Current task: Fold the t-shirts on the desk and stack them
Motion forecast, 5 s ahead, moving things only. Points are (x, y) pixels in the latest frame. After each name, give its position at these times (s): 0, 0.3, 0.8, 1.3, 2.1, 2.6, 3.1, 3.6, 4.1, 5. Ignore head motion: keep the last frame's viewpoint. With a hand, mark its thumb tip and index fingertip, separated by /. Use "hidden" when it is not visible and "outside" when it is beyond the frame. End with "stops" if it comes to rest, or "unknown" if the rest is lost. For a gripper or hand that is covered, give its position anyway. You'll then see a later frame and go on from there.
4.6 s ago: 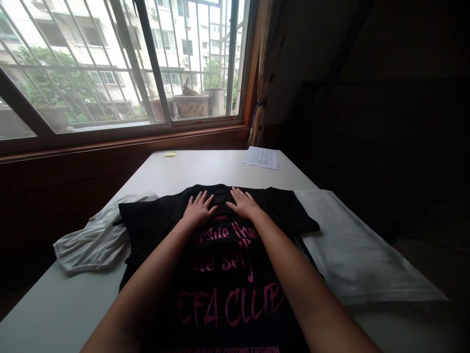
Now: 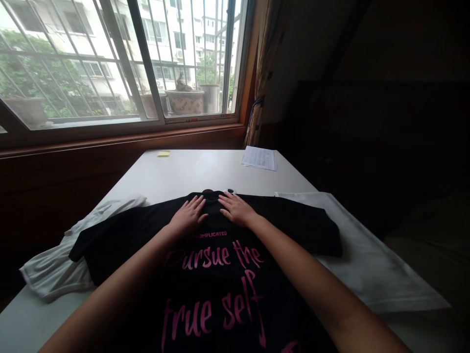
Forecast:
right hand: (220, 211)/(216, 201) (213, 212)/(207, 202) (214, 212)/(207, 204) (224, 204)/(221, 194) (223, 205)/(225, 194) (268, 211)/(267, 199) (315, 223)/(320, 222) (309, 197)/(308, 188) (265, 225)/(256, 211) (305, 256)/(292, 243)

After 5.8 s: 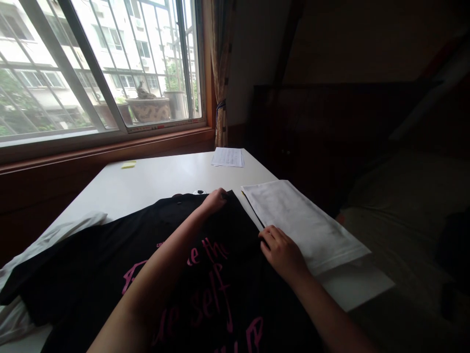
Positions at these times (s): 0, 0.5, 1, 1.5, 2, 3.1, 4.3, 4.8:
left hand: (224, 202)/(227, 195) (220, 209)/(219, 192) (239, 212)/(240, 199) (240, 206)/(238, 193) (239, 204)/(238, 191) (243, 209)/(240, 195) (247, 229)/(249, 214) (158, 243)/(161, 225)
right hand: (266, 240)/(259, 238) (266, 240)/(258, 237) (266, 245)/(247, 233) (268, 252)/(254, 249) (258, 262)/(246, 258) (259, 261)/(248, 259) (277, 242)/(271, 248) (259, 251)/(250, 249)

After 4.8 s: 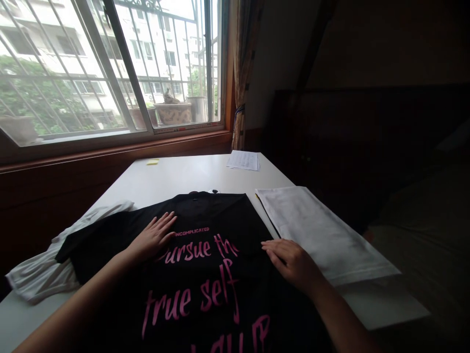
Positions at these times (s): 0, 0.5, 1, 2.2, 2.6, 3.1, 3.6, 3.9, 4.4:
left hand: (175, 233)/(178, 217) (168, 213)/(167, 202) (171, 211)/(170, 201) (167, 213)/(162, 203) (163, 213)/(159, 204) (161, 212)/(156, 202) (167, 219)/(161, 207) (165, 219)/(158, 209) (157, 215)/(153, 205)
right hand: (270, 252)/(261, 250) (270, 251)/(261, 249) (219, 210)/(220, 200) (214, 207)/(218, 197) unknown

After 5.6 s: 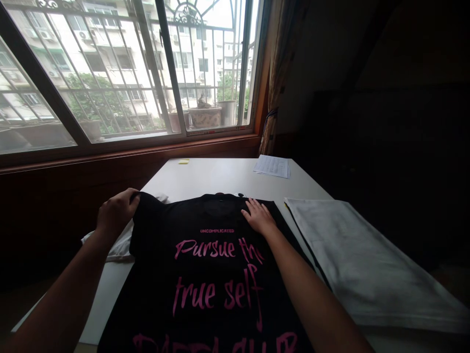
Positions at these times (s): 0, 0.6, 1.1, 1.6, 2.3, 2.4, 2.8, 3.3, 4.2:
left hand: (140, 197)/(139, 193) (166, 220)/(171, 208) (144, 262)/(146, 240) (139, 264)/(147, 243) (148, 266)/(155, 248) (151, 268)/(159, 250) (151, 275)/(156, 252) (147, 281)/(158, 260) (146, 282)/(158, 263)

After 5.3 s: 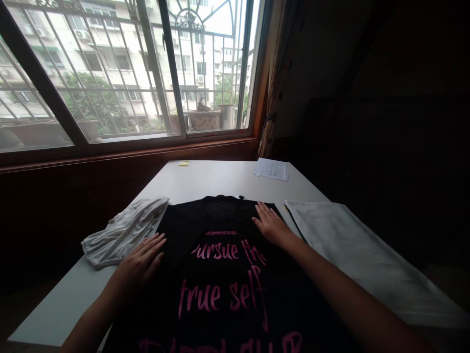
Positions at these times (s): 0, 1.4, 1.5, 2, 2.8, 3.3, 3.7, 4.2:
black t-shirt with pink lettering: (222, 275) (221, 276) (222, 275) (222, 275) (223, 272) (223, 264) (223, 261) (223, 259)
left hand: (163, 257)/(169, 240) (183, 242)/(184, 227) (183, 249)/(185, 232) (187, 236)/(185, 221) (192, 214)/(184, 205) (192, 208)/(186, 200) unknown
right hand: (253, 219)/(255, 206) (262, 236)/(265, 221) (264, 243)/(266, 226) (264, 234)/(267, 219) (259, 212)/(268, 204) (258, 208)/(266, 200) stops

